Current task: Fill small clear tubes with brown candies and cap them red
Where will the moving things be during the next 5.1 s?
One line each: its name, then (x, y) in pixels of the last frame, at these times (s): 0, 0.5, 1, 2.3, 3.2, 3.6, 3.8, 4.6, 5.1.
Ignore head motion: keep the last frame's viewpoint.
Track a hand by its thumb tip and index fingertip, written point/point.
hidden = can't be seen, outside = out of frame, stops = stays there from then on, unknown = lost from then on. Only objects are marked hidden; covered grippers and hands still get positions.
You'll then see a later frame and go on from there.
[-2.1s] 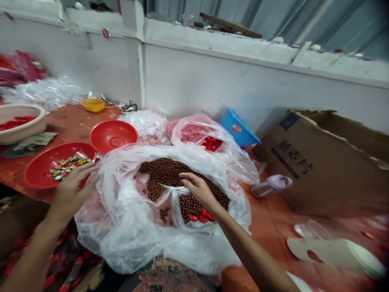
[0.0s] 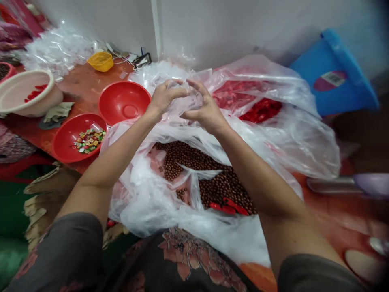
handful of clear tubes: (184, 101) (207, 149) (203, 161) stops
clear plastic tube: hidden hidden (190, 148) (227, 188) (227, 194) (228, 204) (230, 209) (226, 218) (218, 222)
red cap: hidden hidden (215, 205) (244, 210) (248, 201) (237, 202) (236, 203) (229, 207) (219, 210)
left hand: (186, 90)/(183, 84) (201, 152)/(197, 136) (198, 164)/(197, 159) (227, 191)/(225, 187) (228, 202)/(227, 189) (227, 209)/(227, 199) (227, 213)/(225, 201) (229, 216)/(223, 208) (219, 199)/(222, 199)
right hand: (179, 111)/(187, 80) (212, 156)/(215, 140) (221, 206)/(216, 201) (247, 216)/(249, 209) (254, 208)/(250, 195) (247, 209)/(240, 197) (225, 218)/(235, 196) (216, 221)/(229, 203) (210, 224)/(220, 206)

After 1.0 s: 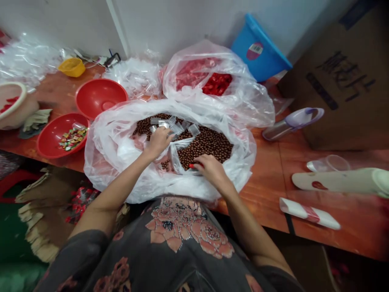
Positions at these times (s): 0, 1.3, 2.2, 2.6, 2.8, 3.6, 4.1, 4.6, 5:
clear plastic tube: (164, 125) (201, 152) (197, 151) (198, 158) (199, 160) (196, 167) (192, 172) (189, 172) (187, 170)
red cap: (193, 165) (212, 161) (213, 152) (203, 153) (203, 154) (199, 159) (192, 164) (190, 165) (188, 162)
left hand: (173, 136)/(172, 133) (201, 153)/(200, 152) (197, 155)/(197, 149) (197, 161)/(198, 156) (196, 162)/(196, 157) (196, 161)/(195, 162) (190, 154)/(194, 156) (185, 155)/(192, 153) (185, 153)/(191, 148)
right hand: (196, 164)/(193, 162) (214, 164)/(215, 159) (215, 154)/(214, 148) (209, 154)/(204, 148) (196, 167)/(200, 149) (192, 173)/(197, 155) (187, 176)/(191, 158) (193, 172)/(190, 160) (193, 170)/(191, 160)

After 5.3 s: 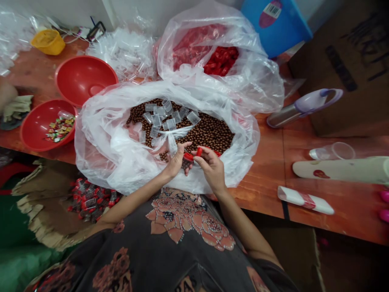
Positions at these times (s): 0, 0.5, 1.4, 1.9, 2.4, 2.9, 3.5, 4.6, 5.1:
clear plastic tube: (187, 164) (188, 169) (162, 156) stops
red cap: (189, 157) (189, 160) (170, 160) stops
clear plastic tube: hidden hidden (172, 137) (200, 143) (202, 136) (195, 144) (192, 152) (194, 157) (196, 159)
red cap: hidden hidden (206, 152) (221, 152) (213, 158) (214, 141) (208, 144) (199, 152) (197, 151)
left hand: (182, 144)/(194, 144) (190, 152)/(196, 149) (176, 140)/(175, 137) (207, 140)/(202, 142) (204, 140)/(203, 132) (196, 149)/(198, 141) (192, 158)/(196, 151) (194, 163)/(198, 155) (195, 158)/(197, 154)
right hand: (196, 157)/(197, 146) (182, 173)/(187, 152) (207, 153)/(206, 146) (225, 156)/(226, 155) (214, 159)/(212, 152) (220, 142)/(217, 134) (210, 147)/(208, 136) (204, 156)/(204, 153) (190, 165)/(198, 147)

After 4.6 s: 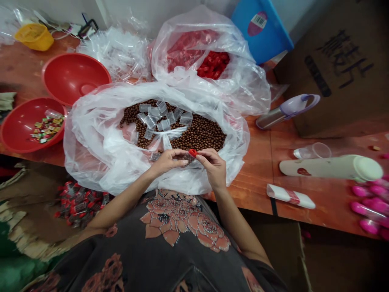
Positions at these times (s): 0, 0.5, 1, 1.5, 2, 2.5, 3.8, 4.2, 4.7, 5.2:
clear plastic tube: (188, 157) (190, 159) (186, 165) (186, 166) (184, 170) (161, 167) hidden hidden hidden hidden
red cap: (193, 152) (191, 152) (186, 157) (188, 157) (185, 162) (161, 161) hidden hidden hidden hidden
clear plastic tube: hidden hidden hidden hidden hidden (149, 132) (191, 143) (192, 143) (192, 143) (190, 146)
handful of red caps: hidden hidden hidden hidden hidden hidden (206, 63) (209, 63) (197, 123) (202, 130)
left hand: (188, 164)/(192, 155) (189, 159)/(191, 154) (183, 148)/(191, 147) (183, 146)/(194, 151) (185, 153)/(192, 152) (151, 134)/(148, 130) (194, 145)/(192, 145) (195, 146)/(192, 144) (198, 146)/(194, 145) (193, 149)/(192, 144)
right hand: (197, 156)/(198, 153) (184, 165)/(192, 147) (184, 172)/(187, 154) (191, 160)/(192, 152) (178, 174)/(182, 154) (160, 181)/(162, 158) (191, 81)/(191, 72) (209, 63)/(209, 62) (197, 114)/(196, 111) (209, 129)/(207, 123)

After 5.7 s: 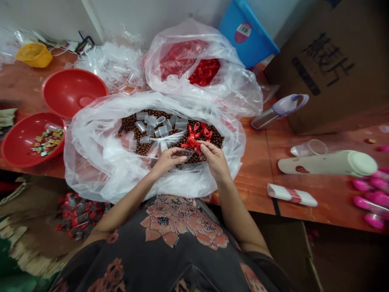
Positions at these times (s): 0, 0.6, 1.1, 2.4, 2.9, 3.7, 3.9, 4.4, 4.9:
clear plastic tube: (185, 153) (186, 157) (185, 160) (183, 171) (182, 173) (174, 172) (168, 176) (165, 168) hidden
red cap: (197, 144) (195, 150) (189, 154) (181, 162) (182, 164) (173, 162) (169, 167) (159, 164) hidden
clear plastic tube: hidden hidden hidden hidden hidden hidden hidden (152, 135) (188, 151)
left hand: (188, 158)/(188, 151) (187, 163)/(188, 157) (186, 165)/(187, 159) (176, 149)/(191, 161) (182, 156)/(187, 156) (172, 156)/(179, 157) (162, 150)/(165, 146) (160, 143)/(159, 136) (192, 152)/(188, 153)
right hand: (201, 146)/(197, 141) (199, 152)/(195, 144) (190, 164)/(188, 150) (180, 176)/(186, 156) (179, 176)/(183, 158) (170, 177)/(173, 157) (166, 182)/(168, 163) (183, 160)/(176, 155) (215, 141)/(208, 134)

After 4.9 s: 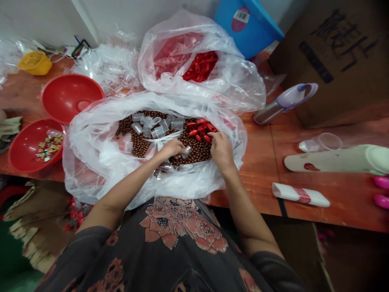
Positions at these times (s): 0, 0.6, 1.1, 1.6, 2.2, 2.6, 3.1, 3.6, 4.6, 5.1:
clear plastic tube: (186, 151) (189, 144) (182, 149) (179, 155) (180, 157) (181, 161) (179, 170) (176, 170) (174, 175) (175, 178)
red cap: hidden (204, 139) (199, 136) (192, 144) (183, 152) (184, 153) (180, 161) (178, 162) (172, 165) (173, 170)
left hand: (190, 152)/(186, 153) (196, 149)/(192, 145) (183, 152)/(184, 145) (178, 159)/(181, 152) (180, 159)/(182, 155) (180, 161)/(182, 156) (176, 151)/(186, 161) (175, 153)/(186, 152) (170, 155)/(176, 171) (172, 158)/(183, 161)
right hand: (213, 140)/(206, 133) (206, 143)/(205, 136) (205, 140)/(205, 139) (195, 153)/(193, 141) (192, 158)/(186, 150) (182, 170)/(183, 153) (180, 175)/(179, 159) (184, 166)/(186, 157) (172, 181)/(169, 159) (171, 184)/(171, 163)

